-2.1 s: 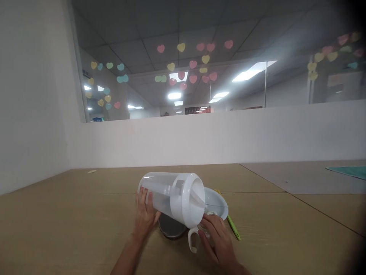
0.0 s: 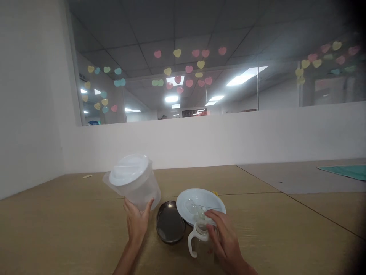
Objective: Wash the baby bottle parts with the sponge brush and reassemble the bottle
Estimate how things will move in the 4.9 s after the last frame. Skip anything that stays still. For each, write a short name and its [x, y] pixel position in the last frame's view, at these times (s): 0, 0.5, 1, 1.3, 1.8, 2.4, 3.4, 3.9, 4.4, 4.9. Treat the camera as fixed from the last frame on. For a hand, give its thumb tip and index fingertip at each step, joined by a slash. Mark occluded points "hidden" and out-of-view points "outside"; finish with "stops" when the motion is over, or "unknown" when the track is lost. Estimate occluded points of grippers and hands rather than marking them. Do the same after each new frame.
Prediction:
translucent lidded pitcher: [136, 183] [138, 191] [140, 193] [142, 195] stops
yellow sponge brush with green handle: [217, 195] [228, 219] [224, 216] [225, 215] [228, 209] [226, 208] [225, 205] [226, 205] [238, 195] [214, 200]
bottle straw with white weight: hidden hidden hidden hidden hidden hidden hidden hidden [200, 198] [194, 184]
left hand: [150, 199]/[130, 191] [148, 202]/[130, 196] [149, 203]/[130, 198] [150, 204]/[130, 199] [151, 203]/[126, 198] [193, 211]/[191, 208] [206, 221]/[202, 210] [196, 214]/[198, 207] [194, 190]/[195, 185] [188, 173]/[182, 166]
right hand: [209, 225]/[205, 215] [237, 219]/[232, 222] [225, 219]/[221, 217] [224, 221]/[221, 214] [230, 215]/[229, 211] [231, 212]/[228, 210] [230, 212]/[227, 211] [231, 212]/[227, 211] [244, 207]/[240, 204] [224, 208]/[221, 217]

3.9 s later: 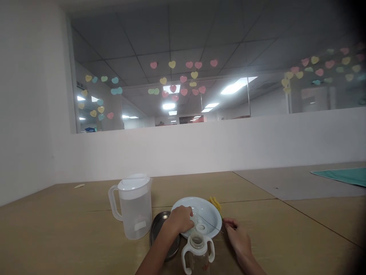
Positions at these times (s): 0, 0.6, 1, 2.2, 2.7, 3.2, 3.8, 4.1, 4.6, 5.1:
yellow sponge brush with green handle: [221, 214] [232, 202] [208, 208] [212, 208] stops
bottle straw with white weight: hidden [193, 207] [184, 192] [159, 242] [161, 235] [164, 229] stops
left hand: [190, 224]/[192, 216] [187, 199]/[189, 193] [180, 181]/[175, 174] [161, 219]/[165, 213] [172, 212]/[174, 211] unknown
right hand: [226, 221]/[223, 220] [239, 215]/[235, 212] [218, 217]/[216, 227] [224, 220]/[224, 229] [223, 220]/[223, 228] [223, 219]/[223, 227] [223, 219]/[222, 226] [223, 219]/[222, 225] [223, 219]/[222, 228] [224, 219]/[222, 224]

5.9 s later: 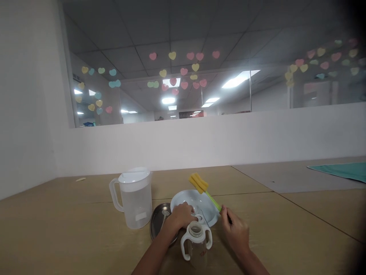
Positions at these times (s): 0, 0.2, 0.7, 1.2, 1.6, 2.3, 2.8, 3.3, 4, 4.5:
yellow sponge brush with green handle: [211, 199] [212, 197] [213, 197] [213, 197] [212, 197] [208, 201] [205, 206] [207, 207] [207, 201] [208, 201]
clear dome bottle cap: hidden hidden [191, 209] [188, 201] [186, 182] [185, 189] [189, 194] [188, 194] [168, 195] [166, 217]
left hand: [197, 220]/[194, 211] [196, 218]/[194, 213] [195, 209]/[192, 210] [194, 202]/[192, 203] [187, 187]/[186, 185] [186, 196]/[186, 179] [186, 197]/[196, 189] [192, 183]/[194, 180] [168, 196]/[172, 188] [167, 225]/[172, 211]
right hand: [223, 210]/[221, 215] [223, 209]/[221, 214] [225, 209]/[222, 213] [225, 208]/[222, 214] [224, 209]/[222, 214] [220, 213]/[219, 219] [219, 215]/[219, 222] [221, 215]/[221, 224] [221, 212]/[220, 218] [221, 211]/[221, 218]

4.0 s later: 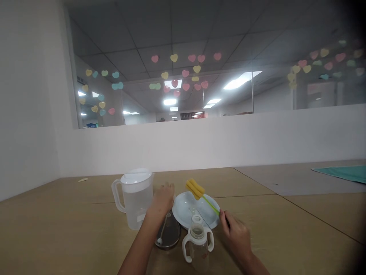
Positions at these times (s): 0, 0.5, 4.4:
clear dome bottle cap: [169, 196] [167, 218] [168, 213]
left hand: [169, 197]/[174, 189] [168, 226]/[173, 212] [169, 222]/[171, 208]

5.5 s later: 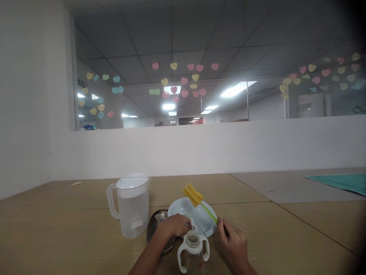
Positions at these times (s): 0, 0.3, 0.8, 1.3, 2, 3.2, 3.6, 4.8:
clear silicone nipple: hidden hidden hidden [191, 217] [182, 202] [182, 188] hidden [167, 241]
left hand: [188, 229]/[192, 230] [193, 230]/[187, 232] [200, 225]/[198, 214] [198, 220]/[195, 217] [179, 205]/[184, 202] [182, 189]/[186, 185] [168, 199]/[167, 197] [184, 210]/[182, 214]

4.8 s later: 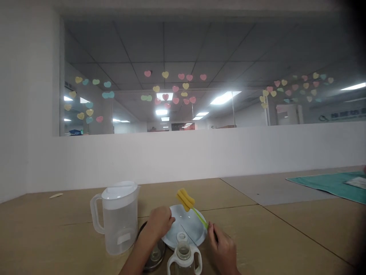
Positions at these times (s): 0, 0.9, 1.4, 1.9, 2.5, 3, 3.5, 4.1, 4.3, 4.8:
white bottle collar ring: [182, 237] [182, 203] [171, 197] [161, 219] [151, 244] [153, 248] stops
left hand: [173, 218]/[171, 222] [181, 198]/[178, 191] [171, 197]/[172, 189] unknown

